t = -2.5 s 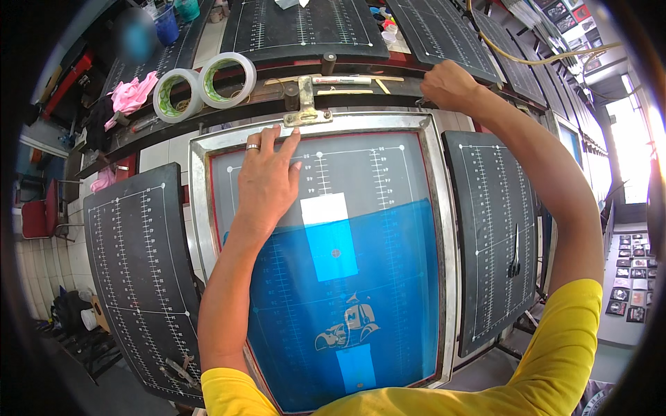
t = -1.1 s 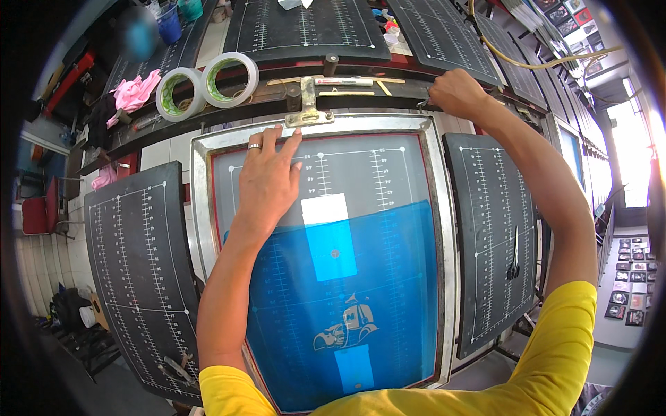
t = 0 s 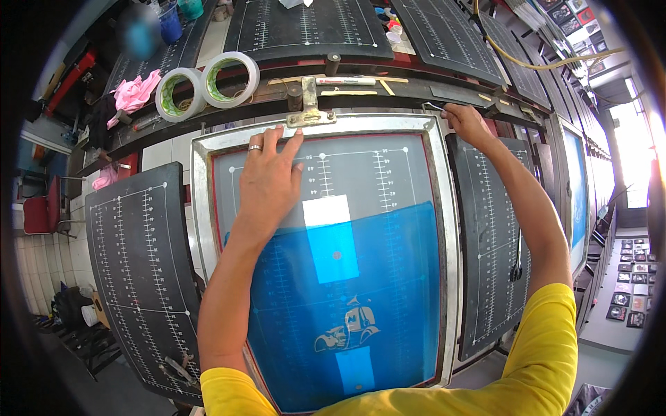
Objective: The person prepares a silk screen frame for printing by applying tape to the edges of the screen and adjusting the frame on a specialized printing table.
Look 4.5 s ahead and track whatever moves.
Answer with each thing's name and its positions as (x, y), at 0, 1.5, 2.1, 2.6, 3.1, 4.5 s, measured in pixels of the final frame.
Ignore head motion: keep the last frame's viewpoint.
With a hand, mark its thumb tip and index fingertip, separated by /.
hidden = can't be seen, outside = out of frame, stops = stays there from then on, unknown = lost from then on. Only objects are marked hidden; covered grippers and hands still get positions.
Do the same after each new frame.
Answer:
right hand: (441, 114)/(446, 116) (441, 112)/(445, 115) (443, 101)/(452, 101) (438, 102)/(448, 99) (440, 112)/(444, 113) (439, 98)/(445, 98)

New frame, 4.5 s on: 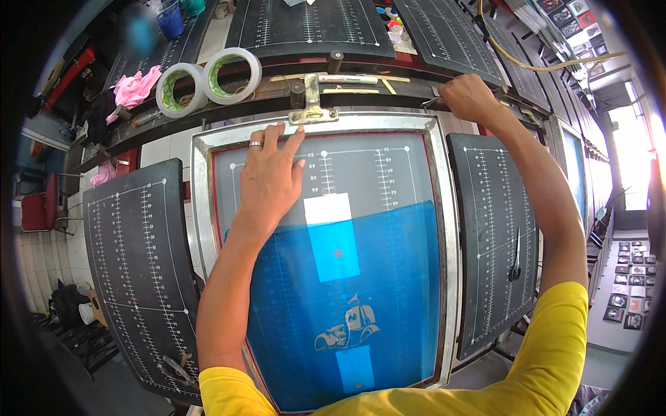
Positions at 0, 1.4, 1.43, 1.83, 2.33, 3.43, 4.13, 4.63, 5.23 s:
silver wrench: (433, 101) (433, 100) (434, 100) (440, 109) (440, 100) (450, 100) (430, 101) (442, 107) (435, 100)
right hand: (444, 99)/(451, 99) (447, 102)/(455, 102) (446, 103)/(455, 103) (443, 116)/(446, 117) (450, 103)/(459, 105) (456, 105)/(464, 108) (446, 97)/(451, 99) (447, 110)/(452, 112) (444, 101)/(457, 102)

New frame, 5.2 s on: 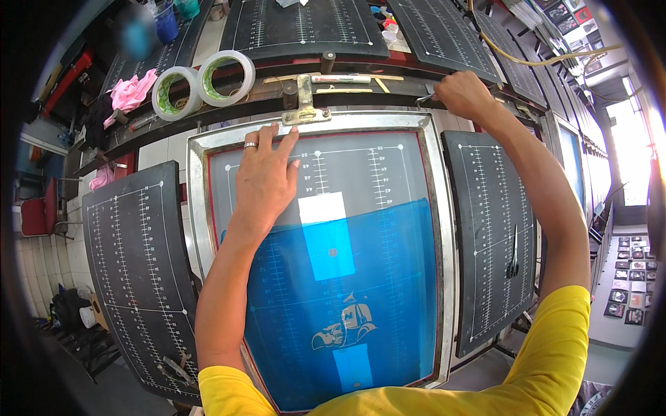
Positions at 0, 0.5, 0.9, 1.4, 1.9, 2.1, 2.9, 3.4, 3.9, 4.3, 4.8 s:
silver wrench: (428, 98) (423, 101) (424, 99) (423, 99) (434, 106) (443, 99) (426, 98) (438, 102) (429, 98) (424, 97) (441, 98)
right hand: (437, 98)/(450, 99) (441, 97)/(445, 99) (440, 94)/(445, 95) (441, 94)/(445, 97) (438, 111)/(443, 111) (447, 103)/(454, 103) (437, 98)/(446, 96) (444, 107)/(449, 107) (439, 99)/(450, 99) (435, 96)/(446, 99) (445, 103)/(452, 106)

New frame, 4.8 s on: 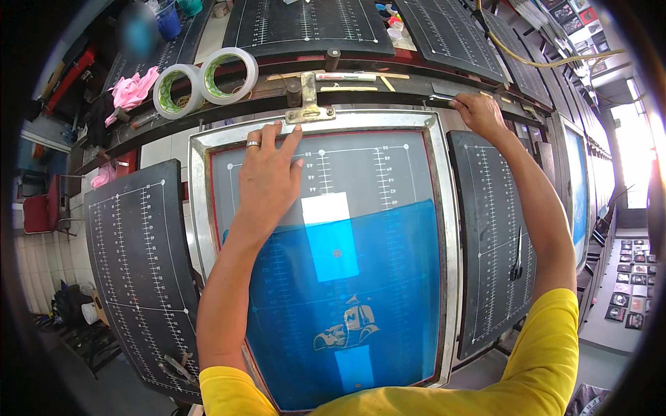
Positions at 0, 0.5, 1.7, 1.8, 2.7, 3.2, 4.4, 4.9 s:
silver wrench: (447, 98) (432, 100) (447, 100) (454, 97) (481, 253) (460, 294) (489, 285) (494, 305)
aluminium silk screen frame with blue mesh and scooter design: (335, 266) (336, 267) (335, 267) (336, 267) (336, 278) (339, 287) (338, 290) (342, 305)
left hand: (297, 162)/(300, 130) (298, 162)/(300, 131) (297, 163)/(299, 131) (298, 163)/(300, 131) (299, 160)/(302, 132) (278, 170)/(266, 138) (238, 360)/(237, 343) (235, 355)/(235, 339)
right hand: (452, 103)/(459, 107) (447, 99)/(454, 100) (452, 105)/(457, 106) (460, 102)/(468, 105) (474, 254)/(476, 264) (450, 293)/(447, 292) (486, 281)/(489, 277) (453, 322)/(453, 309)

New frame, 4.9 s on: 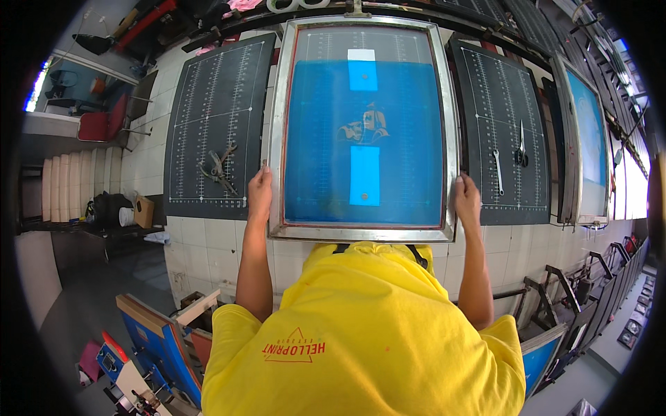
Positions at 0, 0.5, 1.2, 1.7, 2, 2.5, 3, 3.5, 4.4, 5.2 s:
left hand: (267, 168)/(271, 164) (266, 166)/(270, 162) (266, 166)/(270, 163) (267, 167)/(270, 164) (266, 167)/(271, 163) (263, 168)/(268, 164) (266, 169)/(268, 172) (268, 171)/(271, 177) (267, 173)/(269, 178) (265, 168)/(270, 170)
right hand: (460, 178)/(462, 174) (460, 164)/(456, 175) (460, 161)/(456, 177) (460, 163)/(456, 178) (460, 163)/(456, 177) (460, 163)/(455, 169) (459, 164)/(452, 169) (468, 127)/(462, 129) (456, 124)/(455, 128) (460, 174)/(456, 187)

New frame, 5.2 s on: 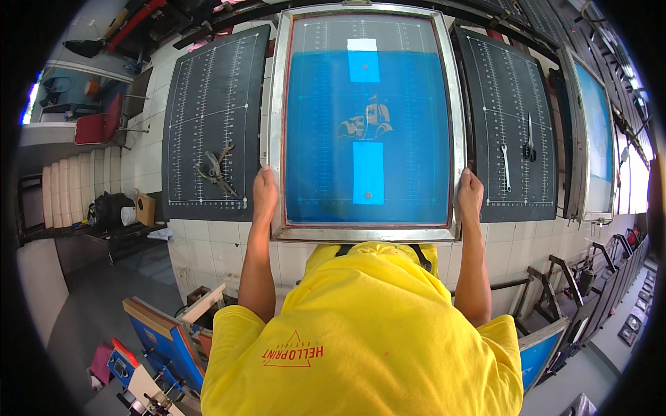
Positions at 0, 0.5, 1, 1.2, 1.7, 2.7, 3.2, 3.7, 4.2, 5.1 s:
left hand: (265, 167)/(270, 168) (264, 165)/(270, 168) (266, 165)/(272, 168) (266, 165)/(272, 169) (265, 165)/(271, 168) (270, 165)/(265, 161) (268, 169)/(262, 160) (273, 170)/(264, 162) (355, 104)/(353, 78) (375, 104)/(371, 74)

